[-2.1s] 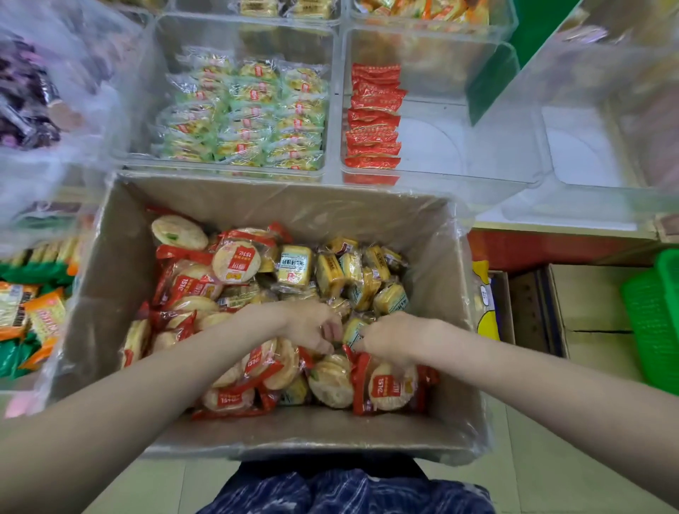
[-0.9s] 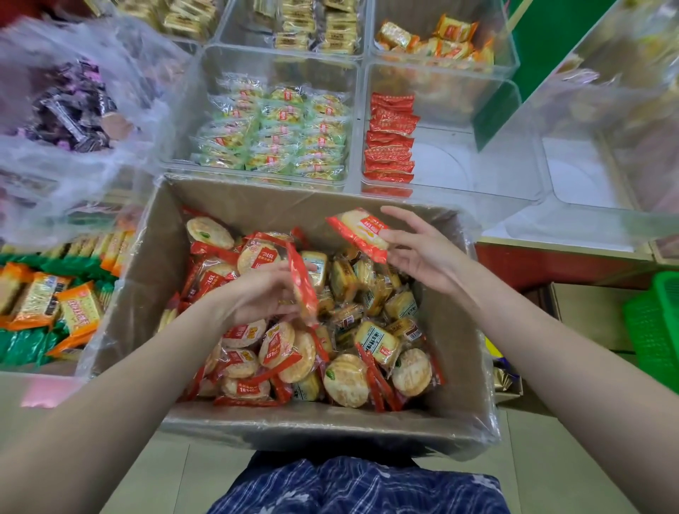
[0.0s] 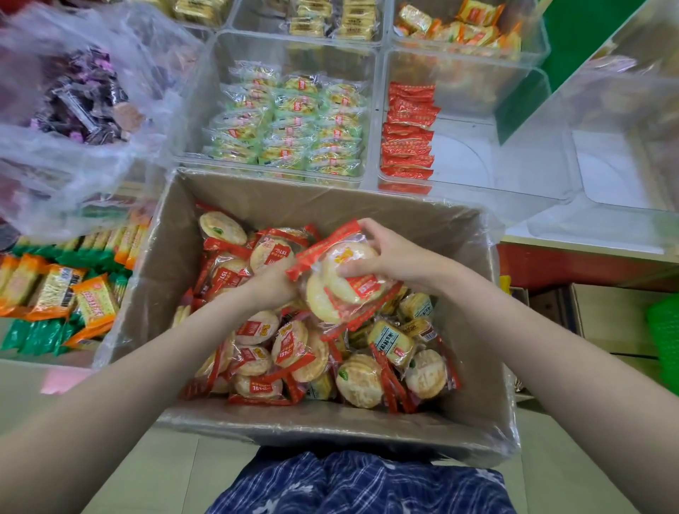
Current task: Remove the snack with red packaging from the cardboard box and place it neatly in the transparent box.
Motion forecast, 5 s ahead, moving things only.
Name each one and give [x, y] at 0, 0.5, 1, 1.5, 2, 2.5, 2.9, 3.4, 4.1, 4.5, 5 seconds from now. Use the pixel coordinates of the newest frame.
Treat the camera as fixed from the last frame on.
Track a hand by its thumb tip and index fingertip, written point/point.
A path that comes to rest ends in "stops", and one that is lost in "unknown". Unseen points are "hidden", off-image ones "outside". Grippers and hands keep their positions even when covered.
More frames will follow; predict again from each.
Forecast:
bunch of red-wrapped rice crackers: [346, 278] [378, 295] [377, 307] [399, 262] [376, 274] [336, 280] [351, 248] [406, 210] [483, 93] [469, 129] [444, 140]
left hand: [307, 289]/[314, 286] [301, 327]/[310, 306] [335, 279]/[338, 282] [329, 270]/[341, 260] [304, 287]/[309, 262] [295, 271]/[300, 251] [288, 252]/[280, 246] [348, 145]/[359, 173] [458, 39]/[468, 53] [419, 146]/[421, 109] [418, 147]/[422, 111]
right hand: [338, 273]/[344, 234] [370, 292]/[362, 286] [362, 307]/[367, 290] [396, 251]/[388, 255] [371, 268]/[366, 266] [328, 276]/[331, 268] [365, 245]/[342, 240] [442, 206]/[396, 199] [484, 93]/[476, 78] [459, 133]/[463, 117] [429, 161]/[452, 132]

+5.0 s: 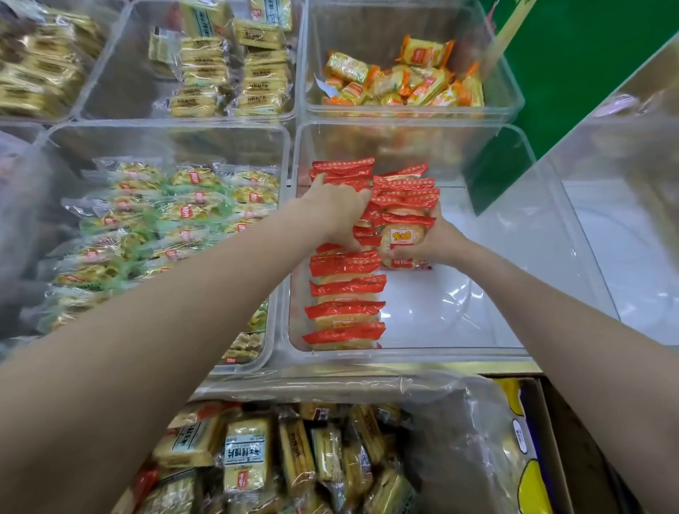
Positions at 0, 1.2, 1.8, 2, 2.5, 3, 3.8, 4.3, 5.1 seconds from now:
bunch of red-wrapped rice crackers: hidden hidden outside [243, 510] [236, 491] outside outside outside [358, 328]
left hand: [366, 247]/[365, 194] outside/[191, 498] outside outside [167, 504]/[150, 513] outside/[237, 508] outside/[198, 488] [163, 497]/[167, 484] [265, 309]/[278, 312]
right hand: [387, 254]/[412, 206] outside [239, 491]/[225, 453] outside/[280, 497] outside/[292, 469] outside outside outside/[220, 501] [352, 408]/[360, 302]

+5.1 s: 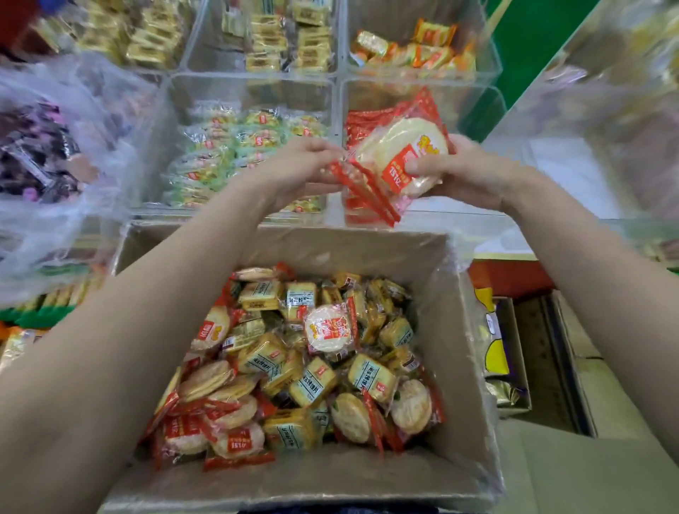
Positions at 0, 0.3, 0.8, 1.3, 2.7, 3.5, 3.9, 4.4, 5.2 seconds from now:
bunch of red-wrapped rice crackers: [395, 159] [442, 179] [413, 183] stops
bunch of red-wrapped rice crackers: hidden hidden hidden hidden [290, 318] [306, 286] [337, 287] [325, 330] [338, 316]
left hand: [342, 162]/[350, 161] [380, 181]/[377, 165] [364, 184]/[366, 181] [369, 198]/[373, 203] [261, 311]/[267, 313] [294, 296]/[281, 280] [288, 292]/[293, 289] [282, 324]/[281, 324] [275, 336]/[299, 325]
right hand: [395, 176]/[395, 151] [443, 198]/[445, 160] [415, 209]/[424, 151] [405, 167]/[402, 160] [294, 323]/[305, 316] [307, 276]/[303, 284] [337, 279]/[336, 278] [326, 334]/[301, 311] [326, 304]/[331, 274]

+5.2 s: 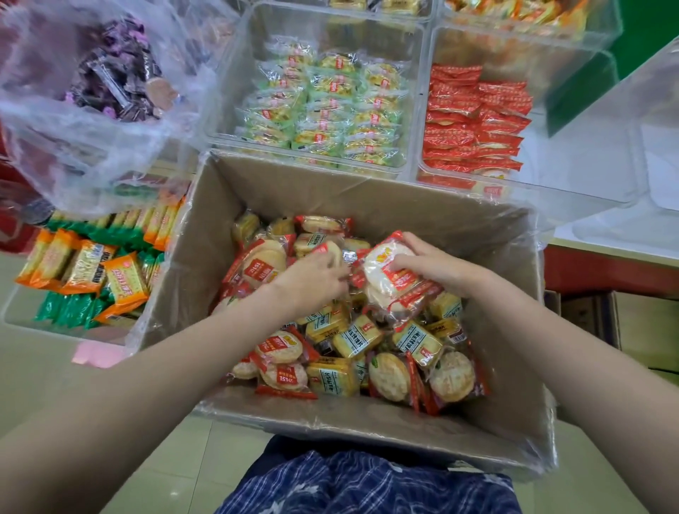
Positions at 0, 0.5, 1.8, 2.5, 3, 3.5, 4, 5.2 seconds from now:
bunch of red-wrapped rice crackers: [395, 278] [393, 274] [550, 94] [508, 155] [519, 169] [512, 169] stops
left hand: [330, 287]/[352, 281] [333, 250]/[322, 252] [514, 128]/[504, 125] [468, 134]/[471, 129] [492, 150]/[501, 143] [498, 147]/[482, 148] [498, 149]/[491, 150] [489, 136]/[492, 129]
right hand: [386, 263]/[391, 235] [385, 262]/[397, 243] [576, 68]/[541, 79] [503, 147]/[500, 135] [522, 186]/[522, 161] [511, 193]/[510, 175] [513, 195]/[509, 176] [507, 173]/[514, 184]

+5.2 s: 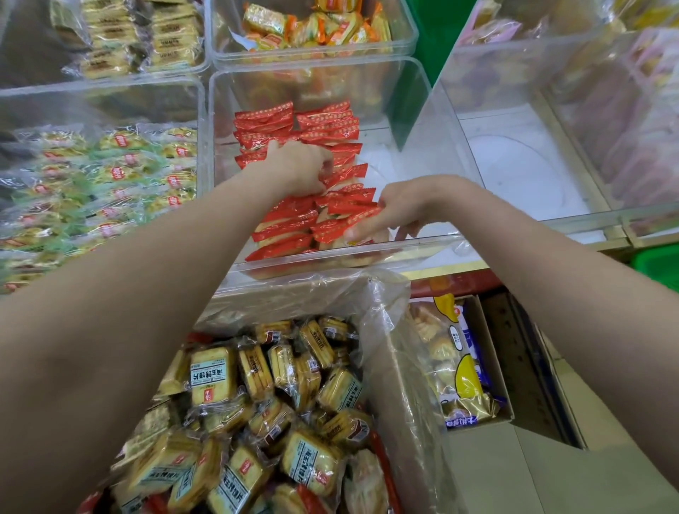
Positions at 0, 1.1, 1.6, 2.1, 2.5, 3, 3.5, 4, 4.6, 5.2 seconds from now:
bunch of red-wrapped rice crackers: [346, 220] [345, 220] [338, 223] stops
bunch of red-wrapped rice crackers: hidden hidden hidden hidden hidden hidden outside outside [196, 414] [243, 391]
left hand: [320, 181]/[323, 170] [323, 205]/[331, 173] [319, 221]/[327, 185] [316, 239]/[322, 194] [249, 230]/[260, 218] outside outside/[107, 467] outside/[79, 479] [137, 413]/[146, 380] [115, 436]/[110, 409]
right hand: [338, 231]/[363, 230] [338, 167]/[353, 170] [332, 180]/[346, 181] [335, 245]/[343, 223] [318, 187]/[316, 187] outside/[251, 503] outside outside/[95, 507] [242, 393]/[240, 382] [242, 374]/[240, 371]

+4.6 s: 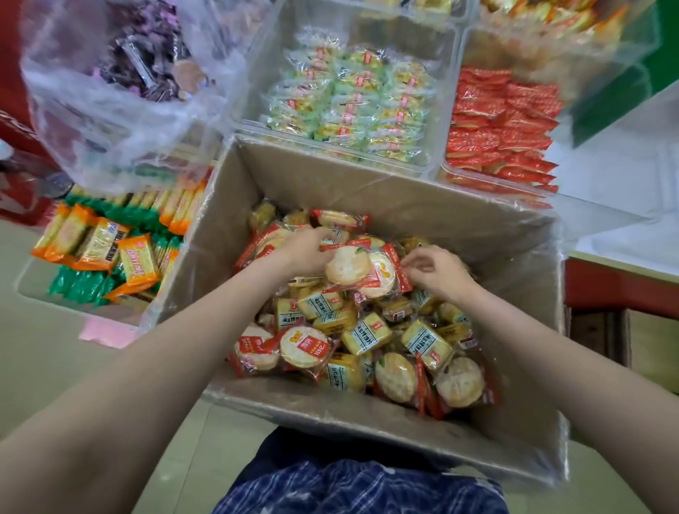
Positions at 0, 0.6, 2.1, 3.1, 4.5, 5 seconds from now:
bunch of red-wrapped rice crackers: [366, 270] [408, 268] [357, 244] [395, 268] [575, 128] [630, 110]
left hand: [338, 249]/[339, 234] [332, 253]/[339, 233] [314, 247]/[315, 238] [352, 269]/[353, 262] [534, 173]/[522, 128] [526, 148]/[529, 134]
right hand: [404, 271]/[399, 265] [415, 255]/[409, 254] [358, 241]/[349, 237] [396, 279]/[385, 254] [566, 139]/[576, 93] [531, 140]/[531, 117]

